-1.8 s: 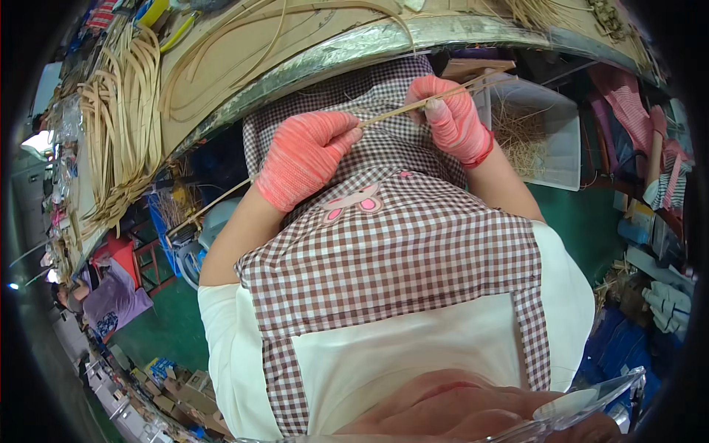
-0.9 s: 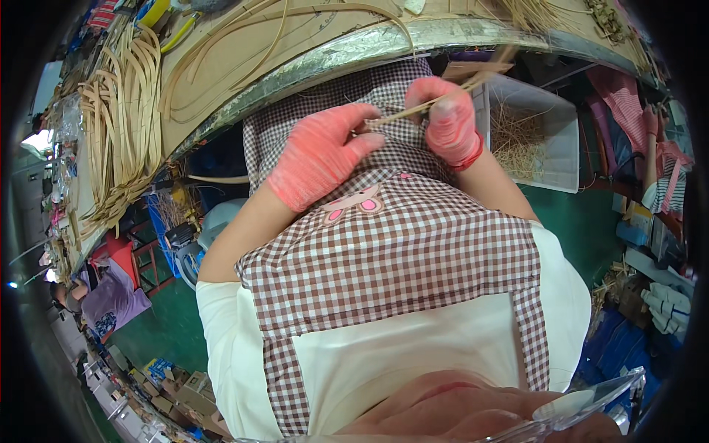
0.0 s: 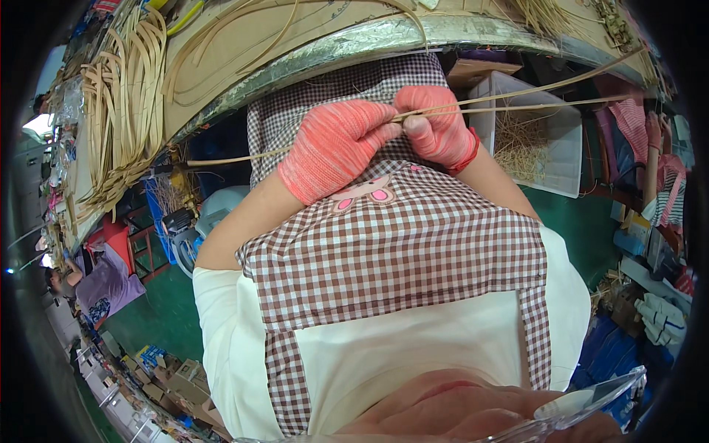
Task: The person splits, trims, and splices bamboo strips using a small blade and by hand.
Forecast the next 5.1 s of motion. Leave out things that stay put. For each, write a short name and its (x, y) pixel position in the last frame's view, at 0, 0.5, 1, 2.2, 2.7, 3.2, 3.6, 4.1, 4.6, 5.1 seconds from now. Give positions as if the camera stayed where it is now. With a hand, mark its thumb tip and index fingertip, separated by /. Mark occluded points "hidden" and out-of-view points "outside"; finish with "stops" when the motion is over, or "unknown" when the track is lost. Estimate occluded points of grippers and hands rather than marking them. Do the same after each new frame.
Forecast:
small dark-handled knife: hidden hidden hidden hidden (409, 126) hidden hidden hidden (416, 118) (476, 35)
long bamboo strip: (402, 115) (421, 117) (440, 125) (475, 118) (490, 101) (481, 82) (490, 89) (471, 69) (444, 44) outside
left hand: (399, 134)/(393, 119) (391, 135)/(388, 125) (396, 141)/(395, 132) (370, 137)/(370, 126) (368, 131)/(359, 121) (360, 130)/(356, 118) (384, 135)/(381, 125) (376, 125)/(373, 119) (369, 119)/(366, 108) (292, 48)/(273, 28)
right hand: (404, 126)/(400, 118) (410, 133)/(410, 117) (394, 148)/(403, 128) (406, 137)/(411, 121) (405, 122)/(402, 116) (409, 112)/(407, 110) (384, 134)/(382, 128) (382, 121)/(379, 118) (423, 78)/(410, 72) outside

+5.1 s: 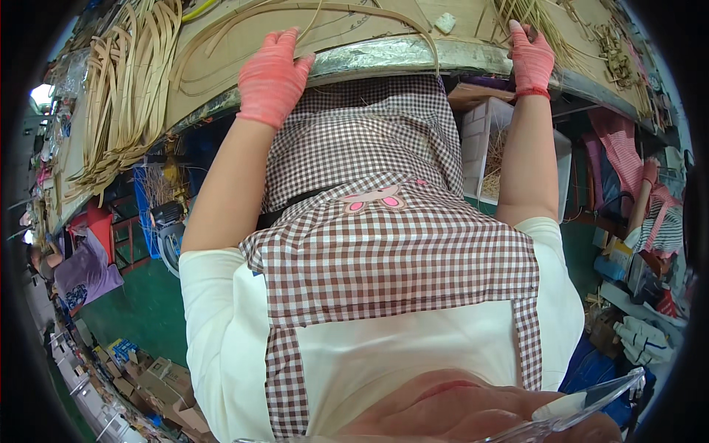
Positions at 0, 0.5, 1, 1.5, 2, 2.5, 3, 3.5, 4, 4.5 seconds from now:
small dark-handled knife: (486, 63) (516, 26) (529, 31) (524, 73) (409, 103) (382, 116) (387, 148) (386, 152) (386, 154) hidden
long flat bamboo strip: (319, 7) (317, 3) (344, 4) (395, 71) (247, 112) (236, 188) (201, 168) (197, 155) (193, 155) (206, 155)
left hand: (308, 52)/(293, 30) (293, 54)/(284, 53) (290, 65)/(283, 62) (257, 93)/(258, 81) (386, 69)/(395, 38) (361, 94)/(374, 90) (369, 158)/(376, 145) (373, 165)/(377, 150) (373, 166)/(374, 154) (363, 164)/(367, 156)
right hand: (516, 22)/(516, 26) (502, 17)/(511, 22) (518, 19)/(526, 24) (536, 17)/(530, 36) (416, 87)/(407, 73) (391, 93)/(368, 91) (380, 162)/(379, 140) (377, 168)/(377, 143) (377, 168)/(378, 145) (361, 169)/(369, 149)

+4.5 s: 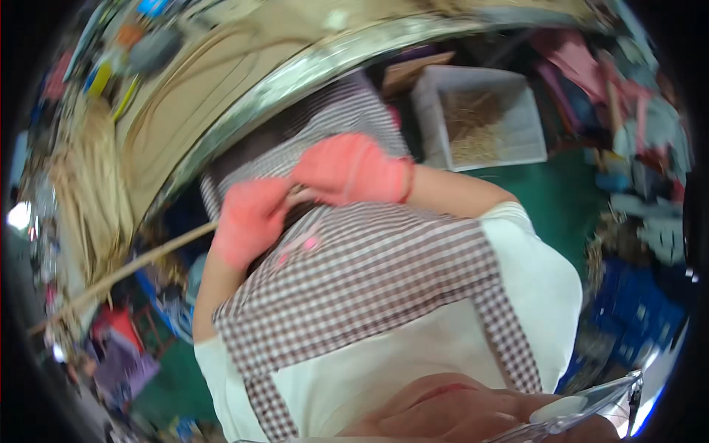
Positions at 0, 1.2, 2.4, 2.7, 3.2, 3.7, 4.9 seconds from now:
small dark-handled knife: hidden (330, 151) (343, 142) (340, 143) (355, 123) (327, 139) hidden
long flat bamboo strip: (161, 250) (296, 166) (326, 155) (336, 138) (355, 110) (358, 109) (368, 66)
left hand: (302, 198)/(304, 188) (298, 175)/(289, 173) (312, 172)/(318, 179) (310, 174)/(316, 175) (292, 166)/(284, 154) (305, 161)/(297, 154) (291, 160)/(301, 170)
right hand: (302, 203)/(304, 180) (321, 161)/(324, 147) (351, 147)/(327, 153) (336, 143)/(331, 141) (369, 105)/(341, 116) (328, 138)/(317, 146) (312, 146)/(310, 142)

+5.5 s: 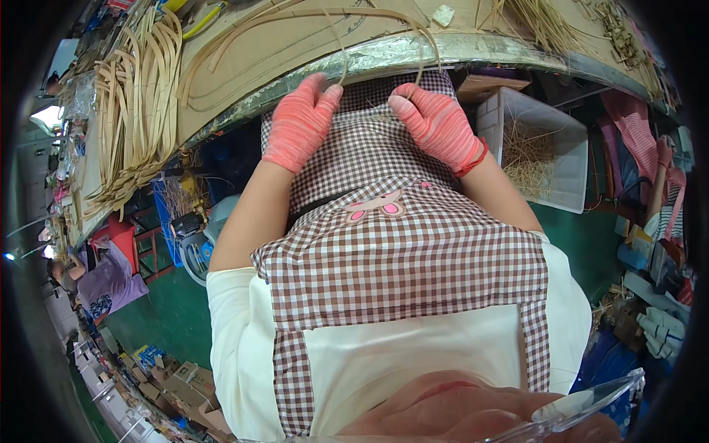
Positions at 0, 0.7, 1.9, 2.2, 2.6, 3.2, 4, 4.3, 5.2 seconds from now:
small dark-handled knife: hidden (389, 115) (396, 151) (395, 155) (395, 156) (393, 159) hidden hidden hidden
long flat bamboo strip: (420, 50) (296, 27) (218, 135) (205, 153) (205, 158) (203, 165) (235, 161) (284, 160) (390, 130)
thin split bamboo strip: (336, 33) (284, 40) stops
left hand: (338, 91)/(332, 85) (372, 110)/(371, 109) (381, 159)/(384, 146) (378, 162)/(384, 149) (379, 164)/(389, 150) (382, 168)/(384, 157) (370, 147)/(368, 135) (388, 152)/(384, 141) (384, 136)/(381, 130)
right hand: (395, 99)/(395, 99) (382, 125)/(381, 112) (387, 162)/(392, 150) (383, 167)/(390, 152) unknown

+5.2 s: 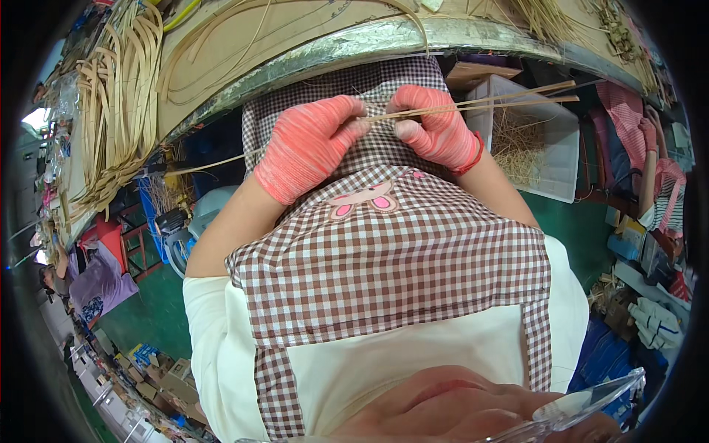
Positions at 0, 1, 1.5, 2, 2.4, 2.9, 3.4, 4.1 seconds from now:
long flat bamboo strip: (374, 119) (389, 126) (396, 123) (406, 128) (416, 126) (432, 137) (434, 115) (463, 91)
left hand: (368, 125)/(364, 118) (372, 136)/(371, 125) (374, 136)/(368, 129) (376, 138)/(374, 133) (377, 138)/(372, 129) (375, 144)/(372, 137) (368, 137)/(362, 132) (362, 143)/(364, 128)
right hand: (390, 131)/(393, 117) (378, 149)/(385, 124) (386, 137)/(390, 120) (375, 146)/(382, 131) (384, 145)/(384, 133) (374, 154)/(379, 142) (387, 135)/(389, 127) (395, 122)/(388, 131)

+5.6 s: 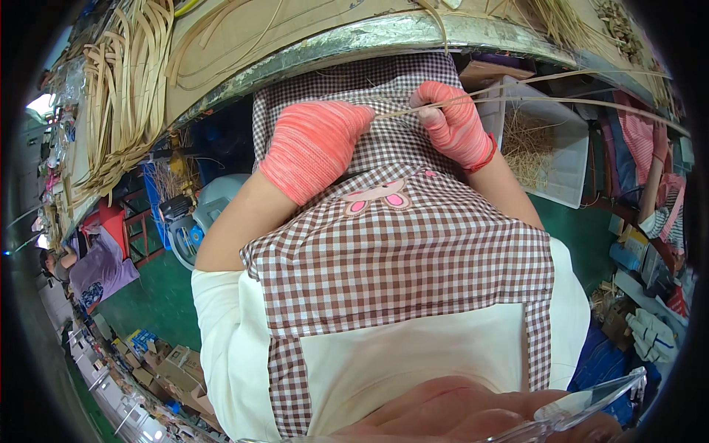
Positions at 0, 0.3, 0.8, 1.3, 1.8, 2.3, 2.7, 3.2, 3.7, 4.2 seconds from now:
small dark-handled knife: hidden (413, 113) (417, 114) (421, 115) (419, 117) (411, 118) (421, 120) (434, 123) (552, 28) (544, 15)
long flat bamboo strip: (501, 92) (508, 75) (509, 81) (465, 48) (474, 50) (487, 46) (508, 79) (472, 33) (528, 10) hidden
thin split bamboo strip: (278, 9) (278, 9) (278, 9) (278, 9) (278, 9) (278, 9) (278, 9) (278, 9) (278, 9) outside
left hand: (356, 132)/(362, 121) (367, 130)/(380, 118) (376, 131)/(379, 109) (382, 119)/(389, 111) (391, 121)/(397, 117) (395, 116)/(400, 109) (393, 120)/(394, 112) (386, 110)/(390, 117) (311, 54)/(305, 39) (272, 38)/(260, 39)
right hand: (418, 116)/(413, 106) (411, 113)/(403, 105) (416, 110)/(411, 103) (420, 103)/(406, 105) (432, 101)/(402, 108) (418, 97)/(392, 108) (407, 106)/(394, 111) (453, 74)/(433, 72) (534, 11)/(531, 14) (526, 4)/(533, 9)

